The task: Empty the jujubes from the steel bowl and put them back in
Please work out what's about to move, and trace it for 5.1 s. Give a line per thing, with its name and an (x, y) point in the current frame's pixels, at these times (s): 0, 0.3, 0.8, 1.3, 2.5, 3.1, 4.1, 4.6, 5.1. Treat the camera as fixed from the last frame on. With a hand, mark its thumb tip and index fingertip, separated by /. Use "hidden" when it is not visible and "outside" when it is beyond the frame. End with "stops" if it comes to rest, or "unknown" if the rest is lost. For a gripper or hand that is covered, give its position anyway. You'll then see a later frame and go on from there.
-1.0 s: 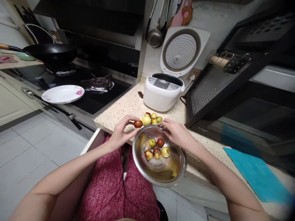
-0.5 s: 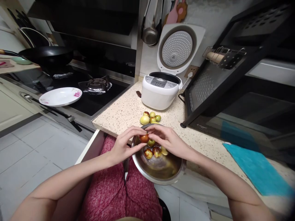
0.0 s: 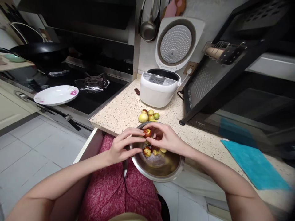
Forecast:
red jujube with yellow patch: (147, 133) (143, 142) (143, 145) (145, 147) (145, 146) (145, 149) (145, 152) (145, 149) (145, 148)
small green jujube: (157, 116) (157, 116) (157, 116) (157, 116) (154, 133) (154, 134) (154, 136) (154, 133) hidden
yellow-green jujube: (151, 118) (151, 118) (151, 118) (151, 118) (151, 118) (151, 118) (151, 118) (165, 119) (160, 132)
red-mottled jujube: (147, 152) (148, 153) (148, 155) (149, 156) (149, 156) (150, 158) (150, 162) (150, 159) (150, 157)
left hand: (142, 152)/(146, 142) (138, 179)/(143, 161) (141, 172)/(144, 166) (141, 170)/(142, 164) (139, 167)/(143, 164) (140, 172)/(144, 165) (140, 181)/(145, 171) (141, 169)/(144, 164) (141, 169)/(144, 163)
right hand: (147, 140)/(142, 131) (144, 146)/(140, 141) (150, 133)/(147, 132) (163, 117)/(157, 115) (153, 136)/(150, 133) (155, 129)/(153, 129) (162, 118)/(156, 116) (162, 122)/(161, 119) (156, 137)/(151, 131)

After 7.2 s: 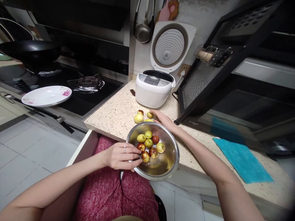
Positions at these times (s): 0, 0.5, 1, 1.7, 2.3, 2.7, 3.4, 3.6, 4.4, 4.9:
round green jujube: (150, 115) (151, 117) (160, 112) (162, 111) (161, 154) (162, 156) (154, 158) stops
brown-capped yellow jujube: (141, 112) (141, 112) (141, 112) (141, 112) (141, 112) (141, 112) (141, 112) (141, 112) (151, 112) (154, 158)
right hand: (153, 120)/(149, 113) (152, 121)/(149, 117) (158, 118)/(154, 110) (159, 115)/(159, 111) (165, 159)/(157, 159) (166, 154)/(162, 160) (147, 113)/(140, 109) (144, 114)/(136, 111) (149, 117)/(147, 111) (153, 168)/(147, 160)

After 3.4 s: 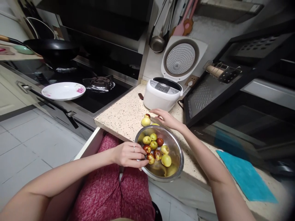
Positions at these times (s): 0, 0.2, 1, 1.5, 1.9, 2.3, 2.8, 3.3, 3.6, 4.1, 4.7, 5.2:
steel bowl: (159, 153) (159, 153) (159, 153) (157, 152) (157, 153) (158, 153) (159, 159) (158, 161) (158, 161) (157, 152) stops
red jujube with yellow patch: (147, 149) (146, 149) (146, 149) (147, 149) (146, 149) (147, 149) (147, 155) (146, 157) (147, 157) (146, 151) stops
yellow-green jujube: (147, 140) (146, 140) (146, 140) (147, 139) (147, 139) (147, 139) (146, 145) (145, 147) (145, 147) (144, 141) stops
brown-capped yellow jujube: (147, 116) (147, 116) (159, 117) (159, 162) (158, 162) (158, 165) (161, 170) (161, 172) (161, 172) (159, 164) stops
large yellow-green jujube: (155, 125) (155, 125) (155, 125) (155, 125) (155, 125) (155, 125) (155, 125) (157, 128) (159, 128) (162, 130) (160, 141) (161, 141)
speckled green jujube: (153, 145) (153, 145) (153, 145) (153, 144) (153, 144) (153, 144) (153, 149) (153, 150) (153, 151) (152, 145) stops
red-mottled jujube: (150, 159) (150, 159) (150, 159) (150, 158) (150, 158) (150, 158) (152, 165) (152, 167) (152, 167) (151, 159) stops
left hand: (145, 166)/(147, 164) (144, 168)/(147, 164) (145, 167)/(147, 164) (144, 164)/(146, 164) (145, 164)/(146, 164) (144, 164)/(146, 165) (147, 178)/(149, 175) (145, 182)/(150, 178) (145, 181)/(149, 178) (146, 169)/(150, 167) (146, 165)/(150, 164) (148, 175)/(150, 167)
right hand: (155, 117)/(148, 113) (151, 119)/(144, 114) (157, 122)/(156, 116) (159, 171)/(154, 163) (160, 170)/(153, 163) (160, 159)/(156, 156) (158, 125)/(155, 123) (160, 132)/(154, 127) (162, 135)/(155, 127) (165, 136)/(160, 126) (164, 150)/(156, 137) (156, 121)/(151, 116)

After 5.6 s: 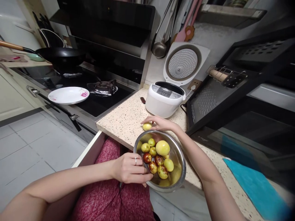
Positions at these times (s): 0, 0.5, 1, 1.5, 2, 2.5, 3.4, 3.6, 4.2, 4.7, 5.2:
steel bowl: (159, 161) (158, 156) (148, 134) (147, 134) (147, 134) (149, 134) (153, 133) (156, 130) (163, 130) (172, 129) (176, 130)
red jujube with yellow patch: (147, 158) (146, 154) (140, 136) hidden hidden hidden hidden hidden hidden hidden hidden
small green jujube: (151, 142) (151, 139) (141, 125) (140, 124) hidden hidden hidden hidden hidden hidden hidden
yellow-green jujube: (145, 147) (145, 144) (136, 130) (137, 129) (137, 129) (138, 128) hidden hidden hidden hidden hidden
round green jujube: (169, 165) (167, 159) (164, 151) (161, 144) (158, 137) (159, 137) (158, 138) (164, 134) (171, 137) hidden hidden
brown-capped yellow jujube: (162, 172) (161, 166) (153, 143) (153, 143) (154, 143) (154, 143) (153, 143) (158, 139) (162, 140) hidden hidden
large yellow-green jujube: (162, 148) (161, 144) (150, 126) (148, 124) (147, 123) (147, 123) (150, 123) (152, 120) (152, 123) (155, 122) (153, 118)
large pale yellow jujube: (147, 126) (153, 115) (159, 135) (150, 136) (147, 133) (147, 134) (147, 131) (149, 128) (148, 131) stops
speckled green jujube: (153, 151) (152, 147) (143, 131) hidden hidden hidden hidden hidden hidden hidden hidden
red-mottled jujube: (153, 167) (152, 162) (146, 142) hidden hidden hidden hidden hidden hidden hidden hidden
left hand: (149, 185)/(153, 177) (148, 175)/(152, 170) (144, 151)/(149, 147) (141, 150)/(148, 147) (142, 149)/(148, 147) (136, 145)/(145, 139) (152, 138)/(151, 113) (153, 136)/(151, 112) (155, 138)/(154, 116) (154, 142)/(156, 120) (153, 142)/(156, 122)
right hand: (147, 130)/(141, 125) (153, 121)/(147, 113) (158, 141)/(158, 131) (150, 143)/(149, 134) (161, 134)/(155, 134) (166, 137)/(157, 136) (164, 134)/(168, 144) (167, 129)/(172, 140) (179, 124)/(185, 132) (183, 121)/(192, 129) (186, 121)/(196, 128)

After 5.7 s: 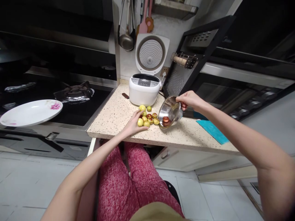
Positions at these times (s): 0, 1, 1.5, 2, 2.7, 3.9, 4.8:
steel bowl: (170, 112) (175, 113) (186, 123) (166, 145) (154, 145) (154, 144) (153, 143)
dark red jujube: (166, 121) (163, 118) (163, 118) (163, 118) (163, 118) (149, 135) (150, 133)
left hand: (148, 128)/(146, 111) (150, 132)/(153, 117) (151, 139)/(156, 122) (150, 163)/(157, 148) (148, 171)/(147, 156) (148, 171)/(146, 155) (145, 166)/(142, 154)
right hand: (173, 102)/(181, 104) (180, 104)/(186, 108) (196, 116)/(209, 122) (177, 133)/(184, 138) (163, 114)/(166, 118) (149, 138)/(144, 137) (159, 108)/(157, 109)

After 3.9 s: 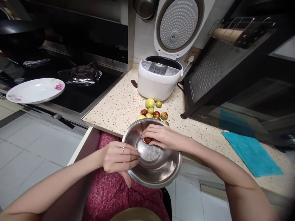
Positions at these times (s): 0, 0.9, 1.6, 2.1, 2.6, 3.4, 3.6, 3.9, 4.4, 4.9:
yellow jujube with brown spots: (164, 115) (164, 115) (165, 115) (164, 118) (159, 136) (160, 139) (157, 141) (157, 140) (157, 139) (156, 138)
olive-yellow jujube: (165, 123) (165, 123) (165, 123) (165, 123) (165, 123) (165, 123) (165, 123) (163, 123) (165, 124) (159, 148)
left hand: (134, 188)/(138, 166) (131, 182)/(133, 162) (127, 186)/(131, 161) (130, 182)/(131, 160) (134, 176)/(134, 158) (133, 173)/(136, 159) (127, 176)/(131, 159) (125, 180)/(131, 160) (131, 180)/(133, 161) (134, 181)/(135, 162)
right hand: (148, 144)/(142, 141) (170, 107)/(168, 108) (164, 117)/(161, 115) (164, 124)/(160, 114) (159, 140)/(154, 137) (173, 117)/(171, 114) (169, 127)/(165, 121) (165, 130)/(161, 124) (168, 134)/(164, 122) (164, 156)/(155, 151)

